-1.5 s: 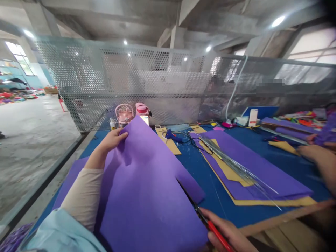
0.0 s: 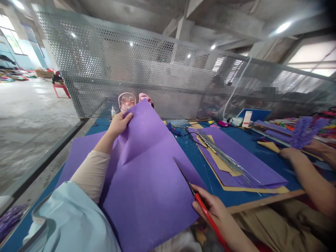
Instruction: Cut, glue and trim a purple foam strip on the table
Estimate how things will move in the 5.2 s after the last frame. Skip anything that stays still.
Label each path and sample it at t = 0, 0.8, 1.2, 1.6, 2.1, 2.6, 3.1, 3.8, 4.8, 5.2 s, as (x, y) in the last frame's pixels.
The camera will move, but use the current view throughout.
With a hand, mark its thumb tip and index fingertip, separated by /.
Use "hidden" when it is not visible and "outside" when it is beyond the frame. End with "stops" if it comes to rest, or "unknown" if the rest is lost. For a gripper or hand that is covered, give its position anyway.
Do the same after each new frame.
red and yellow scissors: (196, 195) (192, 188) (191, 184) (190, 183) (190, 180) (186, 178) (190, 181) (184, 173) (183, 173) (179, 166)
right hand: (190, 200)/(184, 186) (186, 192)/(181, 181) (186, 190)/(181, 174) (183, 185)/(178, 176) (190, 188)/(181, 172) (181, 183)/(175, 171) (196, 191)/(180, 174) (184, 186)/(175, 166) (178, 181)/(176, 166) (177, 174)/(172, 160)

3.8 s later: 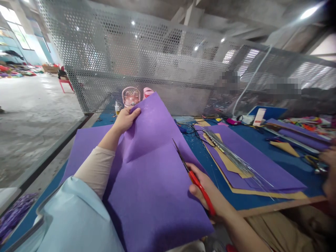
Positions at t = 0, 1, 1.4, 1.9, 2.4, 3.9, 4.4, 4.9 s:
red and yellow scissors: (191, 174) (189, 172) (186, 166) (187, 168) (186, 165) (184, 162) (181, 153) (180, 151)
left hand: (141, 109)/(142, 113) (142, 109)/(143, 114) (142, 110)/(142, 115) (143, 110)/(144, 114) (144, 110)/(144, 115) (146, 111)/(143, 117) stops
right hand: (191, 188)/(181, 165) (184, 181)/(182, 165) (184, 174)/(178, 159) (180, 173)/(178, 162) (182, 172)/(177, 159) (178, 165)/(176, 156) (177, 159)/(172, 148) (173, 155)/(172, 147)

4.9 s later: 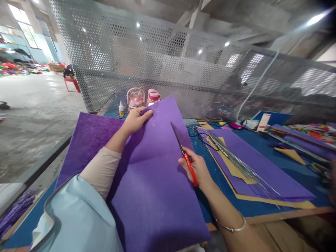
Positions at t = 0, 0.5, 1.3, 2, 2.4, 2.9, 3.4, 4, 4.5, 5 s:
red and yellow scissors: (184, 154) (184, 153) (181, 149) (183, 152) (184, 150) (184, 149) (185, 150) (187, 154) (191, 155) (190, 153)
left hand: (154, 112)/(152, 117) (155, 113)/(153, 117) (158, 116)/(155, 120) (161, 119)/(156, 124) (164, 123)/(159, 127) (166, 124)/(160, 128) (167, 129)/(162, 132) (166, 127)/(161, 132) (174, 138)/(166, 143) (172, 137)/(162, 141)
right hand: (177, 158)/(176, 149) (180, 161)/(176, 147) (175, 155)/(174, 144) (178, 156)/(173, 147) (186, 159)/(173, 144) (180, 151)/(172, 144) (181, 151)/(175, 147) (201, 159)/(179, 155) (201, 162)/(181, 159) (196, 157)/(182, 154)

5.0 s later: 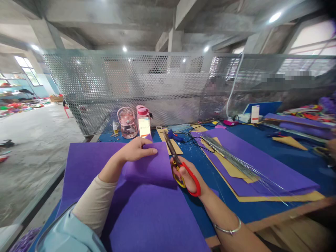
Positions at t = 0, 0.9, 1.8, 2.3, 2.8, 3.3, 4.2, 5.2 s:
large purple foam sheet: (138, 196) (130, 228) (130, 225) (128, 228) (106, 209) (90, 203) (103, 196) (101, 185)
red and yellow scissors: (177, 163) hidden (212, 192) (206, 204) (205, 190) (120, 181) (111, 179) (111, 179)
purple foam strip: (214, 193) (214, 193) (214, 193) (214, 193) (214, 193) (214, 193) (203, 196) (166, 234)
left hand: (157, 151)/(150, 156) (119, 139)/(120, 141) (150, 205)/(141, 182) (147, 206)/(140, 182) (127, 195)/(123, 177) (100, 202)/(97, 185) (96, 190)/(98, 178) (97, 169)/(94, 163)

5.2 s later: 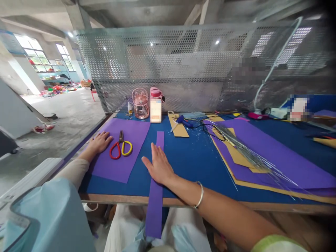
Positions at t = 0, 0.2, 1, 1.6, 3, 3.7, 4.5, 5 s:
purple foam strip: (156, 182) (157, 182) (157, 149) (160, 172) (158, 166) (157, 165) (161, 167) (159, 164)
left hand: (112, 136)/(110, 133) (111, 136)/(109, 132) (138, 148)/(146, 145) (160, 173)/(166, 174) (120, 166)/(128, 168) (124, 163)/(122, 164) (136, 162)/(137, 160) (132, 152)/(133, 143)
right hand: (141, 157)/(151, 144) (150, 150)/(155, 138) (181, 120)/(185, 116) (181, 131)/(182, 121) (189, 168)/(187, 173) (188, 165)/(196, 172) (188, 167)/(190, 169) (184, 166)/(187, 170)

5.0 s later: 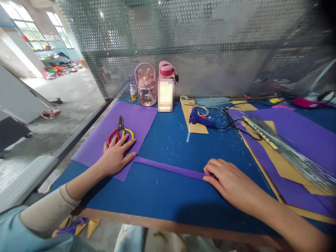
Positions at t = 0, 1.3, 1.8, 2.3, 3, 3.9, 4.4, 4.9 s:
purple foam strip: (169, 168) (158, 141) (182, 142) (166, 143) (147, 146) (168, 157) (204, 147) (226, 166)
left hand: (135, 152)/(136, 140) (201, 144)/(224, 125) (140, 154)/(142, 157) (130, 140)/(129, 127) (193, 163)/(193, 161) (187, 160)/(190, 161) (180, 155)/(179, 155) (185, 162)/(184, 153)
right hand: (204, 174)/(208, 180) (207, 145)/(201, 147) (225, 135)/(219, 136) (203, 146)/(201, 150) (197, 154)/(196, 158) (186, 158)/(178, 151) (245, 141)/(231, 138) (189, 157)/(186, 157)

